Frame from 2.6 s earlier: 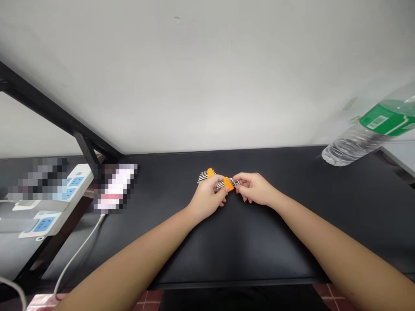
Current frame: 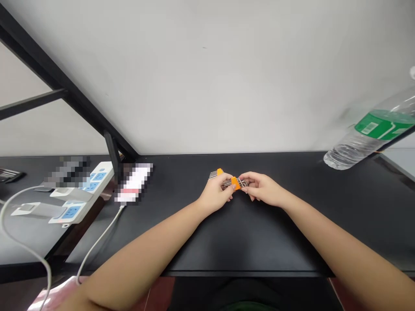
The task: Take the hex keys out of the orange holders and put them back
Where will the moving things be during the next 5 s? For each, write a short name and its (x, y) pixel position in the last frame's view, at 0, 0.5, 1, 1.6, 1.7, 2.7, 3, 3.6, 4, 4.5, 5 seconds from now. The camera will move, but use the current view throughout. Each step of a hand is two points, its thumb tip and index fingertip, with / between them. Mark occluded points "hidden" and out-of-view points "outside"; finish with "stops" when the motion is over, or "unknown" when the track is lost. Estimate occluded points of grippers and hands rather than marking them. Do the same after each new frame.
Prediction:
orange hex key holder: (235, 183) (237, 184) (233, 182) (228, 180) (228, 179) (235, 184) (235, 184) (237, 186) (237, 185) stops
left hand: (238, 186)/(237, 183) (238, 187)/(237, 187) (236, 186)/(233, 185) (229, 182)/(228, 182) (229, 182)/(229, 182) (235, 188)/(236, 189) (237, 188)/(237, 188) (237, 189)/(237, 190) (237, 189)/(237, 189) (236, 188)/(236, 187) (236, 185)/(236, 186)
right hand: (243, 188)/(238, 183) (243, 193)/(243, 196) (245, 187)/(240, 186) (255, 183)/(252, 186) (255, 182)/(251, 182) (236, 187)/(237, 191) (239, 186)/(239, 187) (239, 188)/(241, 186) (246, 190)/(244, 187) (241, 182)/(243, 184) (247, 179)/(252, 180)

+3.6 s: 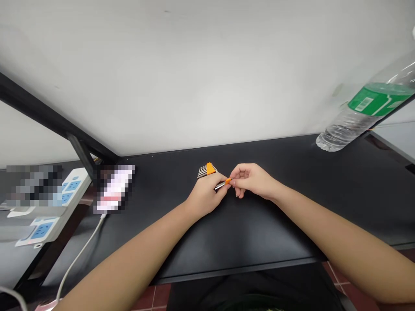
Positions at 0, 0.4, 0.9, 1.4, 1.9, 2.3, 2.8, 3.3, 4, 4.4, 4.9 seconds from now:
orange hex key holder: (228, 181) (227, 180) (226, 180) (227, 177) (217, 173) (219, 174) stops
smallest silver hex key: hidden hidden hidden hidden (238, 167) (240, 166) (241, 165) (243, 164) stops
left hand: (228, 184)/(228, 185) (227, 184)/(227, 185) (226, 183)/(227, 183) (226, 181)/(226, 181) (220, 176)/(218, 175) (221, 176)/(219, 175) (222, 177)/(219, 177) (222, 178)/(218, 179) (222, 179)/(219, 179) stops
right hand: (228, 184)/(231, 182) (237, 185)/(234, 181) (230, 178)/(233, 179) (236, 174)/(242, 173) (245, 165)/(250, 164) (247, 173)/(250, 173) (253, 170)/(253, 175) (251, 165)/(252, 169) (252, 168)/(251, 171) (253, 166)/(250, 167) (252, 164)/(246, 167)

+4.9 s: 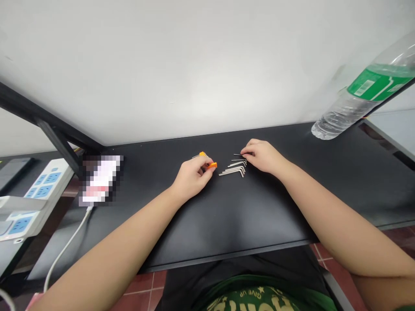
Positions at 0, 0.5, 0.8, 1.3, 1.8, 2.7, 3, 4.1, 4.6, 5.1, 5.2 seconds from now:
largest silver hex key: (231, 173) (231, 173) (229, 173) (230, 178) (227, 165) (223, 175) (220, 176) (221, 175) hidden hidden hidden
large silver hex key: (232, 170) (232, 170) (232, 170) (232, 170) (232, 170) (230, 171) (230, 171) (226, 172) (221, 171) hidden hidden
left hand: (213, 168)/(214, 167) (213, 168)/(213, 165) (213, 169)/(213, 166) (213, 170)/(214, 161) (213, 168)/(213, 155) (220, 174)/(220, 166) (219, 173)/(219, 163) (217, 173)/(220, 165) (216, 171)/(219, 166) stops
right hand: (246, 154)/(240, 157) (245, 165)/(241, 168) (240, 174)/(241, 178) (239, 176)/(239, 178) (239, 164)/(239, 170) (227, 174)/(230, 176) (241, 172)/(240, 175) (234, 173)/(233, 179) (223, 174)/(226, 172) (242, 166)/(240, 170) (242, 167)/(243, 173)

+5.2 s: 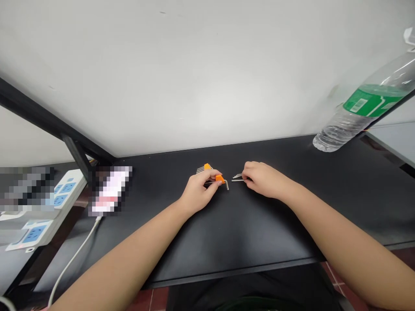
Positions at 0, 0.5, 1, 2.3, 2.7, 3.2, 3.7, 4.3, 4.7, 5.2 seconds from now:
orange hex key holder: (220, 179) (222, 181) (227, 186) (222, 181) (222, 181) (228, 186) (223, 184) stops
left hand: (221, 182)/(222, 177) (222, 182)/(223, 180) (226, 188)/(229, 186) (222, 183)/(223, 182) (223, 183)/(224, 182) (227, 188)/(230, 188) (224, 185)/(227, 184) stops
right hand: (247, 179)/(248, 184) (246, 186)/(245, 189) (236, 186)/(239, 189) (249, 186)/(249, 188) (246, 188)/(245, 190) (238, 184)/(238, 190) (239, 181)/(246, 180) (252, 174)/(254, 180) (250, 175)/(252, 179) (252, 181)/(253, 186)

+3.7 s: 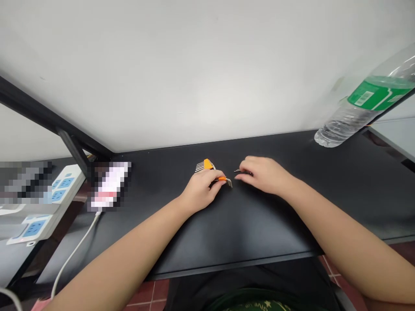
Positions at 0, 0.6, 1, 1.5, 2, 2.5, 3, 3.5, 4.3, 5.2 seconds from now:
small silver hex key: hidden (242, 170) (242, 169) (243, 176) (232, 178) (233, 178) hidden hidden hidden hidden
thin silver hex key: hidden hidden hidden (243, 169) (243, 169) (243, 169) (243, 169) (243, 170) (232, 179) (233, 179)
right hand: (239, 177)/(245, 176) (252, 170)/(254, 176) (250, 170)/(252, 174) (252, 176)/(253, 181) (242, 181)/(243, 185) (240, 177)/(241, 184) (222, 188)/(231, 191) (254, 169)/(253, 171) (246, 186)/(244, 187) (244, 183)/(243, 184)

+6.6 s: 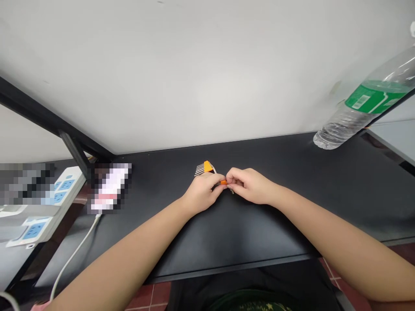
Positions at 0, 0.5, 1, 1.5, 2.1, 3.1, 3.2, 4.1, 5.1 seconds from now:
smallest silver hex key: hidden (244, 174) (245, 178) (233, 179) (230, 182) hidden hidden hidden hidden
left hand: (224, 184)/(226, 185) (222, 183)/(225, 183) (223, 184)/(225, 184) (224, 184)/(224, 184) (224, 185)/(225, 184) (226, 184)/(227, 177) (226, 183)/(226, 176) (225, 189)/(227, 181) (224, 186)/(222, 178)
right hand: (231, 186)/(232, 187) (252, 176)/(252, 179) (248, 181)/(250, 181) (243, 184)/(244, 186) (240, 184)/(242, 190) (225, 180)/(228, 181) (223, 181)/(226, 182) (228, 180)/(229, 183) (231, 175)/(229, 179)

